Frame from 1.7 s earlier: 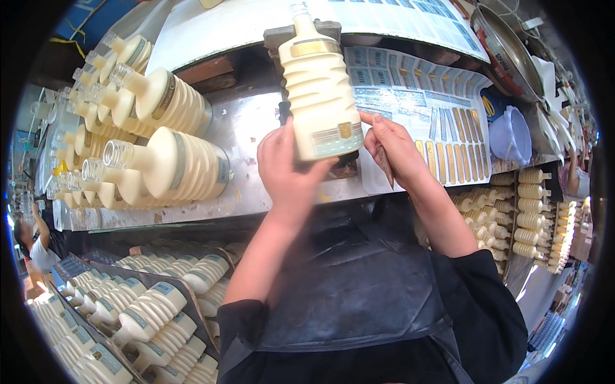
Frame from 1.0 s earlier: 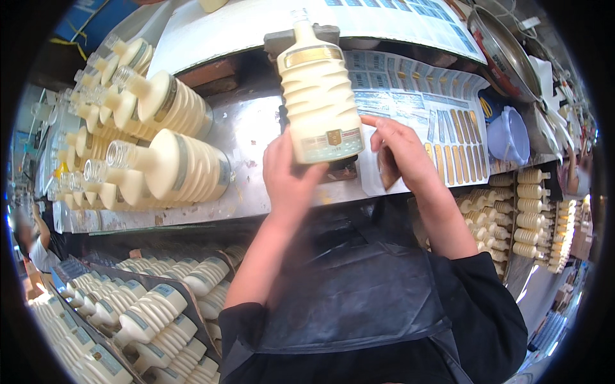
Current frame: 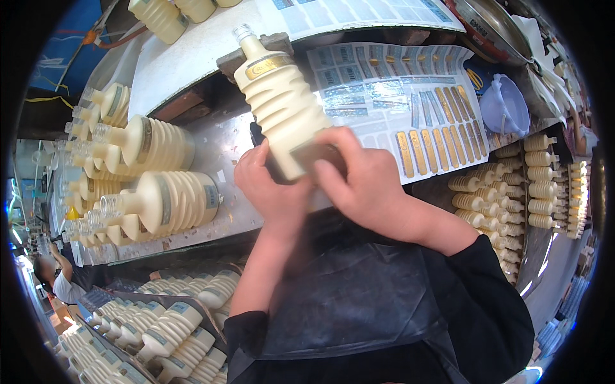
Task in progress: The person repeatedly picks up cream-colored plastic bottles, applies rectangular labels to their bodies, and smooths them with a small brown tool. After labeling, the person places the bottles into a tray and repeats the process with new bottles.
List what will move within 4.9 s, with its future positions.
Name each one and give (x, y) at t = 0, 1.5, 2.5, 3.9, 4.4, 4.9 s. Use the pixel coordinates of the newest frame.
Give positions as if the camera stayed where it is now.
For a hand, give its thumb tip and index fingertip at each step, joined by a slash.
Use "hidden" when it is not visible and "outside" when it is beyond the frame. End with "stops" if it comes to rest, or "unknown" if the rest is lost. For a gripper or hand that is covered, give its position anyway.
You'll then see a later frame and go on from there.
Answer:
cream ribbed bottle: (283, 108) (286, 106) (278, 112) (279, 107) (280, 109) (270, 114)
small brown scraper: (315, 156) (336, 141) (344, 151) hidden (347, 153) (310, 154)
left hand: (311, 164)/(267, 141) (319, 159)/(275, 137) (277, 157)/(254, 143) (243, 155)/(258, 138) (244, 130)/(229, 114) (220, 73)/(231, 66)
right hand: (323, 163)/(323, 140) (334, 143)/(332, 127) (348, 136)/(350, 126) (295, 169)/(296, 160) (349, 140)/(352, 129) (338, 160)/(333, 151)

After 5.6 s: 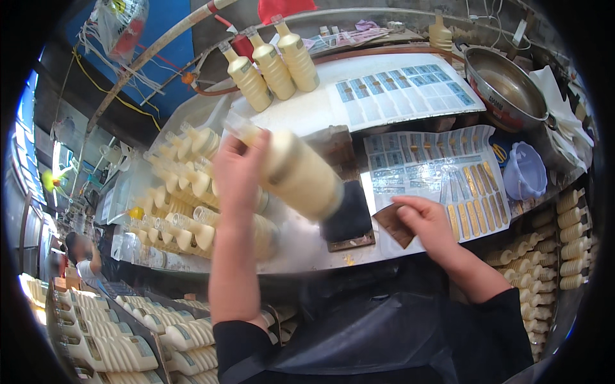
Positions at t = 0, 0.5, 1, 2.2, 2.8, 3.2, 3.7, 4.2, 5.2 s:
cream ribbed bottle: (293, 173) (211, 98) (205, 106) (232, 92) stops
cream ribbed bottle: hidden hidden hidden (458, 339) (487, 285) (395, 207) (340, 188) stops
small brown scraper: (394, 224) (480, 206) (537, 253) hidden hidden (447, 198) (382, 227) (444, 258) hidden
left hand: (264, 130)/(261, 129) (196, 72)/(183, 85) (193, 74)/(183, 82) (299, 73)/(301, 68) (449, 229)/(460, 198) (396, 225)/(386, 186) (345, 190)/(323, 170) (340, 193)/(320, 170) (401, 238)/(405, 230)
right hand: (401, 212)/(390, 204) (488, 202)/(484, 184) (550, 232)/(543, 236) (464, 338)/(464, 343) (507, 292)/(513, 287) (421, 155)/(421, 137) (350, 194)/(353, 180) (436, 230)/(435, 227) (416, 216)/(412, 194)

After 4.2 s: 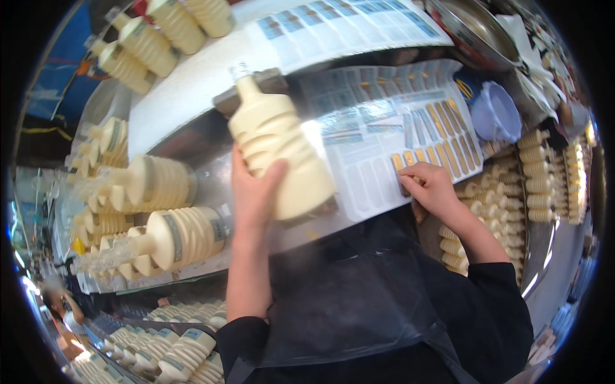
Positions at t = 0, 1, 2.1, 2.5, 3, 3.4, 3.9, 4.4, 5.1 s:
small brown scraper: (419, 210) hidden (417, 225) (383, 207) (319, 150) (319, 152) (327, 140) (328, 147) (328, 149)
narrow blue strip label: hidden hidden (378, 197) (322, 182) (254, 124) (261, 126) (262, 124) (265, 126) (266, 127)
left hand: (281, 160)/(248, 134) (370, 201)/(372, 191) (372, 198)/(370, 198) (314, 188)/(312, 182) (225, 126)/(231, 123) (241, 127)/(239, 121) (241, 128)/(237, 122) (239, 132)/(236, 124) (231, 135)/(233, 127)
right hand: (404, 180)/(402, 176) (376, 164)/(366, 139) (393, 203)/(387, 182) (333, 178)/(333, 183) (273, 111)/(282, 114) (276, 113)/(285, 116) (279, 108)/(290, 111) (286, 111)/(292, 114) (285, 109)/(288, 110)

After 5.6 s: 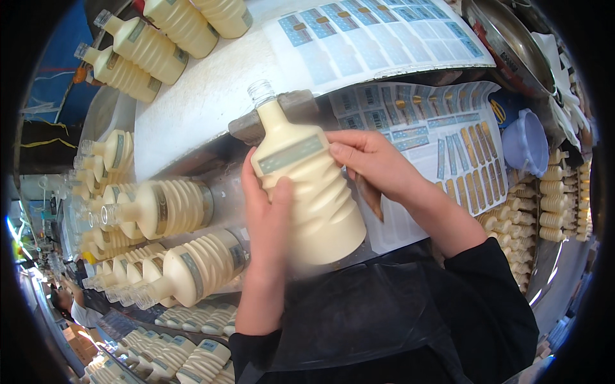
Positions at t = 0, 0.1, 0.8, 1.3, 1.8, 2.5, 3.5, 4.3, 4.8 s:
small brown scraper: (370, 196) (367, 204) (374, 190) (372, 183) (358, 184) (360, 184) (282, 104) (262, 112) (314, 100)
narrow blue strip label: (290, 155) (289, 156) (299, 154) (296, 147) (294, 150) (295, 149) (292, 152) (290, 150) (304, 146)
left hand: (272, 172)/(258, 148) (276, 175)/(262, 147) (306, 177)/(254, 147) (293, 168)/(262, 141) (256, 157)/(260, 137) (262, 156)/(264, 137) (263, 153)/(264, 139) (259, 154)/(271, 133) (274, 151)/(272, 137)
right hand: (331, 144)/(313, 139) (330, 152)/(313, 141) (339, 148)/(315, 143) (342, 137)/(323, 129) (314, 129)/(316, 122) (315, 130)/(317, 122) (295, 102)/(292, 74) (268, 129)/(255, 92) (324, 100)/(313, 68)

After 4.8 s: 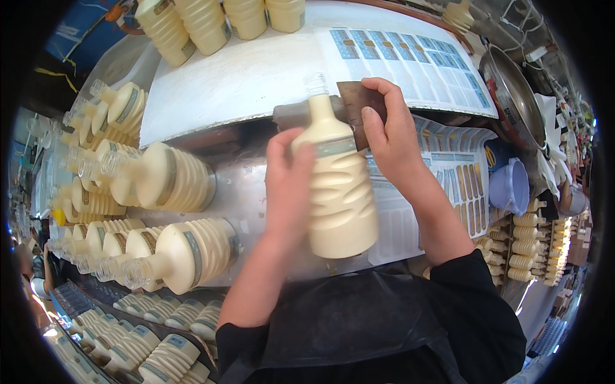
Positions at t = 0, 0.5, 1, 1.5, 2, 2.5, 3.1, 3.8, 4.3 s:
cream ribbed bottle: (336, 184) (332, 184) (330, 185) (333, 186) (332, 187) (337, 185) (330, 184) (329, 187) (321, 185)
small brown scraper: (358, 108) (354, 111) (357, 110) (322, 102) (312, 95) (347, 104) (358, 132) (342, 158) (348, 147)
narrow blue strip label: (333, 148) (325, 149) (321, 149) (317, 149) (317, 148) (330, 147) (320, 149) (324, 146) (306, 145)
left hand: (306, 145)/(303, 133) (342, 202)/(306, 150) (338, 204)/(284, 151) (353, 202)/(290, 156) (352, 198)/(298, 154) (357, 202)/(308, 143) (349, 202)/(284, 145) (338, 242)/(298, 182) (337, 242)/(293, 194)
right hand: (368, 111)/(365, 81) (362, 116)/(362, 87) (369, 112)/(368, 83) (332, 104)/(330, 77) (318, 111)/(317, 81) (353, 108)/(352, 80) (371, 129)/(368, 101) (366, 177)/(362, 160) (370, 147)/(361, 134)

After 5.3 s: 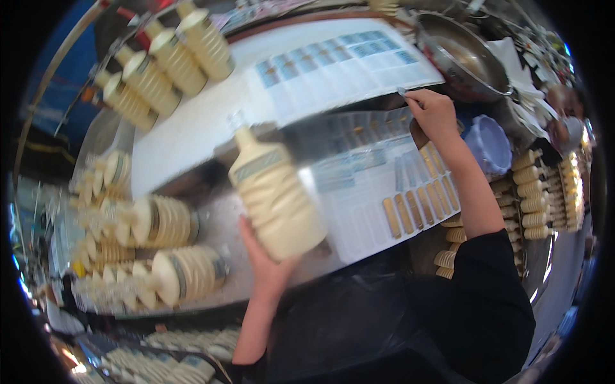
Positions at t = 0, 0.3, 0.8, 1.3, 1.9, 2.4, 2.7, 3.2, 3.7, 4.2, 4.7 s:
small brown scraper: (419, 133) (359, 240) (349, 249) (340, 257) (339, 258) (339, 257) (340, 257) (339, 258) (339, 257) (290, 211) (300, 233)
blue rectangular label: (402, 92) (314, 200) (297, 226) (294, 231) (294, 232) (294, 232) (294, 232) (294, 232) (294, 232) (296, 231) hidden
left hand: (302, 252)/(245, 213) (303, 249)/(248, 212) (282, 223)/(251, 205) (287, 236)/(249, 209) (290, 238)/(248, 210) (288, 238)/(247, 209) (289, 237)/(247, 209) (294, 240)/(248, 210) (295, 240)/(249, 209) (294, 238)/(250, 208) (279, 228)/(244, 210)
right hand: (408, 102)/(407, 97) (331, 204)/(324, 196) (312, 255)/(312, 254) (307, 229)/(318, 189) (305, 229)/(317, 188) (303, 229)/(314, 187) (303, 229)/(315, 188) (302, 230)/(315, 188) (303, 229)/(315, 189) (304, 214)/(296, 197) (308, 237)/(303, 216)

